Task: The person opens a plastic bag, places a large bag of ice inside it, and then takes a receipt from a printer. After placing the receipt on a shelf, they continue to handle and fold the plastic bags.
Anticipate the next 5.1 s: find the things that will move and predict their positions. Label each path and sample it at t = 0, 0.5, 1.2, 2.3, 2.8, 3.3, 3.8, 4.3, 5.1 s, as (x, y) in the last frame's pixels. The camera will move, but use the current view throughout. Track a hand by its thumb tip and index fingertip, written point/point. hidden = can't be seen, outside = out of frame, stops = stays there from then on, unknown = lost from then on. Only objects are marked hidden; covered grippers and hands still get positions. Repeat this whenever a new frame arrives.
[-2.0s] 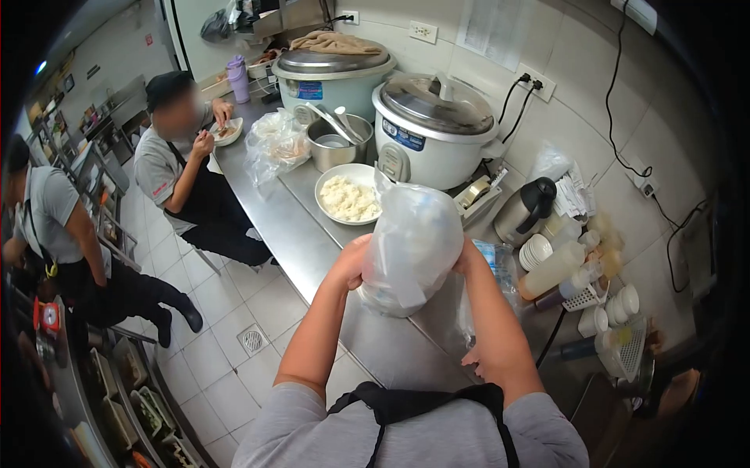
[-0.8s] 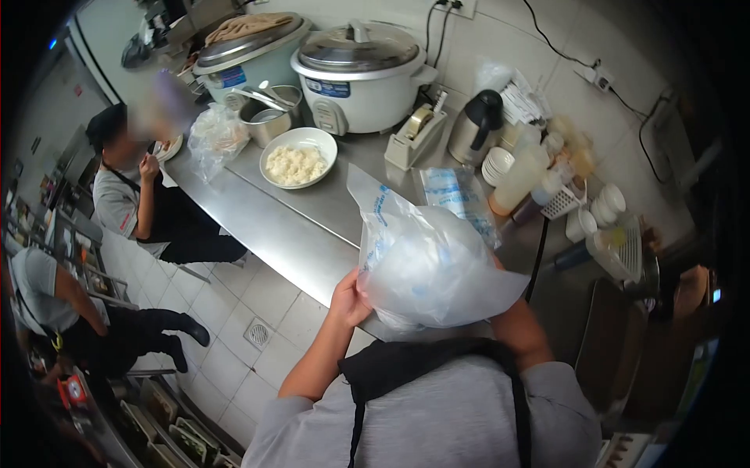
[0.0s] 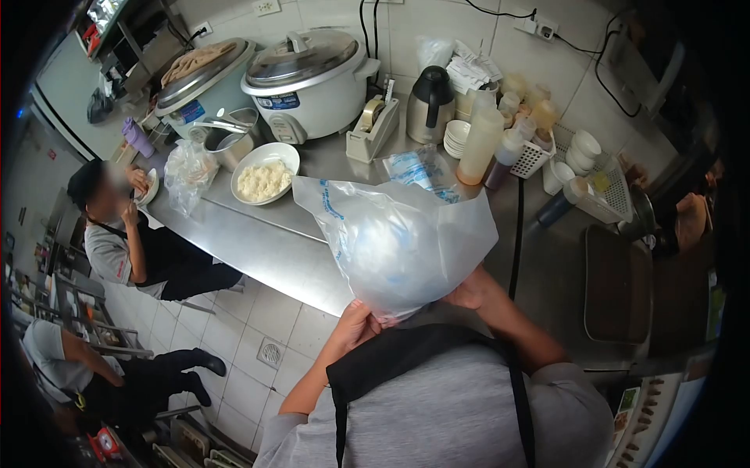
large white bag of ice: (393, 252) (395, 238) (376, 226) (369, 226) (405, 266) (409, 274) (412, 279) (369, 246) (342, 214)
clear plastic bag with blue print: (398, 243) (403, 238) (378, 217) (371, 216) (403, 263) (407, 271) (410, 276) (367, 241) (333, 204)
left hand: (374, 295)/(386, 288) (367, 286)/(381, 282) (349, 271)/(364, 260) (331, 236)/(347, 241) (345, 239)/(367, 248) (364, 245)/(377, 251) (366, 271)/(370, 262) (342, 262)/(346, 255) (301, 236)/(307, 232)
right hand: (442, 257)/(429, 256) (435, 251)/(422, 251) (426, 253)/(412, 253) (402, 207)/(397, 212) (417, 220)/(411, 223) (429, 230)/(422, 230) (442, 255)/(440, 249) (390, 300)/(388, 266) (462, 268)/(464, 250)

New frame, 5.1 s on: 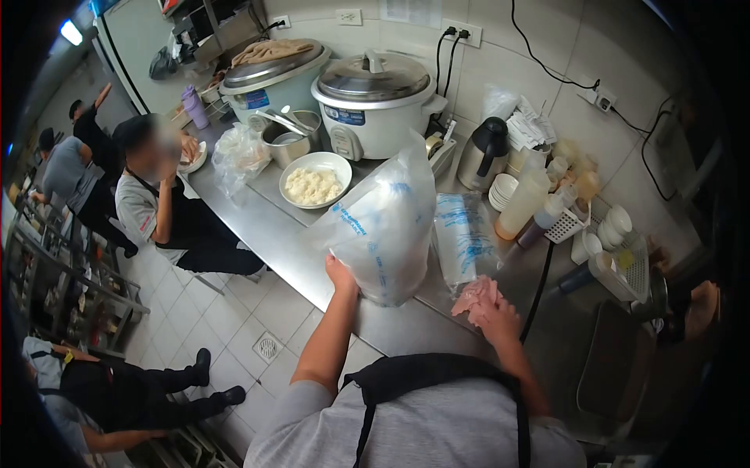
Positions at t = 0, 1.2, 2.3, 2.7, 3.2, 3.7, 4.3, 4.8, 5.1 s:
large white bag of ice: (384, 240) (388, 223) stops
clear plastic bag with blue print: (379, 228) (385, 212) stops
clear plastic bag with blue print: hidden hidden hidden hidden (453, 270) (436, 294) (411, 297) (406, 307) (387, 309)
left hand: (338, 249)/(344, 246) (443, 312)/(449, 298) (444, 259)/(456, 276) (444, 258)/(458, 275) (433, 250)/(454, 256) (432, 289)/(435, 268) (393, 315)/(406, 298) (373, 323)/(391, 301) (371, 305)/(358, 285)
right hand: (479, 315)/(485, 299) (463, 272)/(466, 275) (457, 290)/(467, 269) (458, 283)/(463, 273) (440, 322)/(451, 319) (462, 309)/(464, 305) (447, 287)/(461, 254) (440, 296)/(438, 296) (431, 296)/(432, 293)

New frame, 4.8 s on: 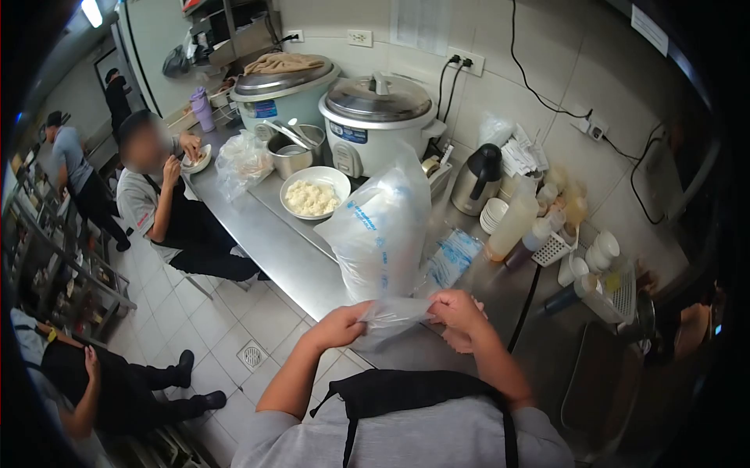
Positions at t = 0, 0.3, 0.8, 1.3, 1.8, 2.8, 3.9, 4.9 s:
clear plastic bag with blue print: (395, 316) (377, 315) (355, 315) (354, 303) (329, 301) (362, 318) (361, 337) (401, 339)
clear plastic bag with blue print: hidden hidden hidden hidden hidden (272, 309) (254, 290) (318, 383)
left hand: (363, 328)/(381, 308) (363, 309)/(352, 289) (379, 320)/(384, 320) (332, 333)/(333, 330) (401, 340)/(395, 332) (328, 308)/(328, 298) (260, 309)/(255, 303) (366, 362)/(388, 354)
right hand: (428, 308)/(427, 308) (420, 306)/(421, 303) (407, 333)/(407, 329) (431, 313)/(431, 313) (391, 345)/(397, 338) (406, 357)/(411, 332) (411, 323)/(400, 318) (448, 296)/(438, 296)

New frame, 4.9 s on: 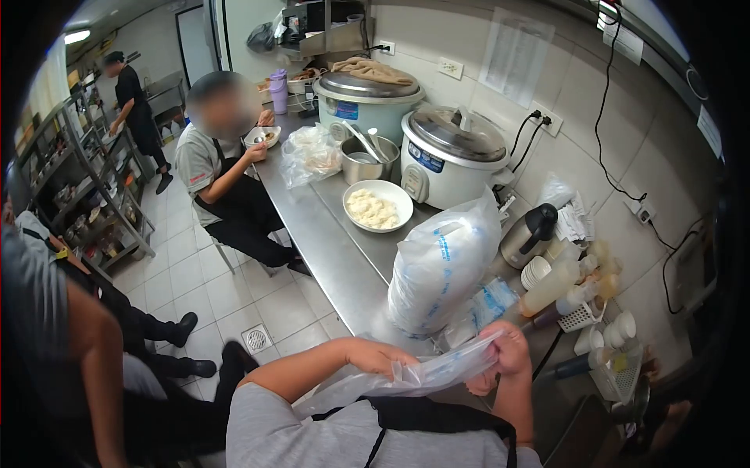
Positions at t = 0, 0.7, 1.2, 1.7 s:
clear plastic bag with blue print: (439, 366) (403, 251) (420, 207) (447, 220)
clear plastic bag with blue print: (346, 388) (329, 338) (356, 317) (350, 314)
left hand: (401, 380)/(420, 377) (374, 261)/(383, 251) (409, 259)/(420, 258) (403, 260)/(418, 262)
right hand: (492, 337)/(484, 334) (500, 294)/(475, 288) (479, 221)/(467, 218) (479, 237)/(470, 233)

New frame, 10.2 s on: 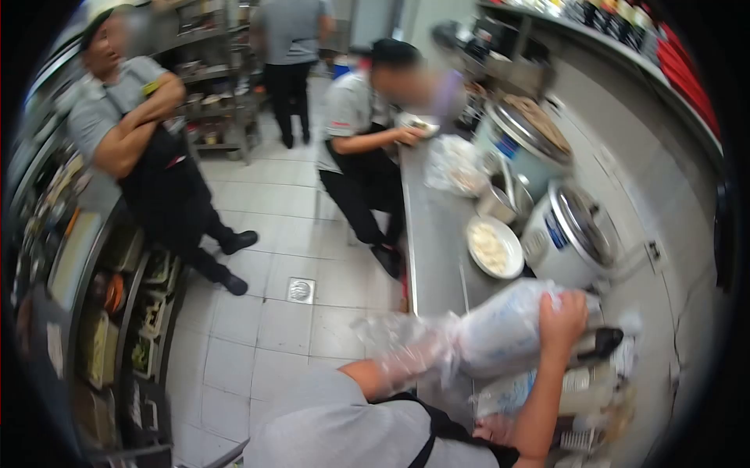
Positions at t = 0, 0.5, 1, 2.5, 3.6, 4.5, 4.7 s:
large white bag of ice: (512, 329) (524, 318) stops
clear plastic bag with blue print: (518, 325) (525, 318) (531, 317) stops
clear plastic bag with blue print: hidden hidden (398, 322) (392, 347) (447, 376) (440, 313) (430, 300)
right hand: (550, 298)/(561, 299) (554, 302)/(561, 303) (549, 391)/(568, 380) (478, 403)/(477, 408) (526, 410)/(526, 408) (438, 410)/(460, 395) (444, 401)/(465, 389)

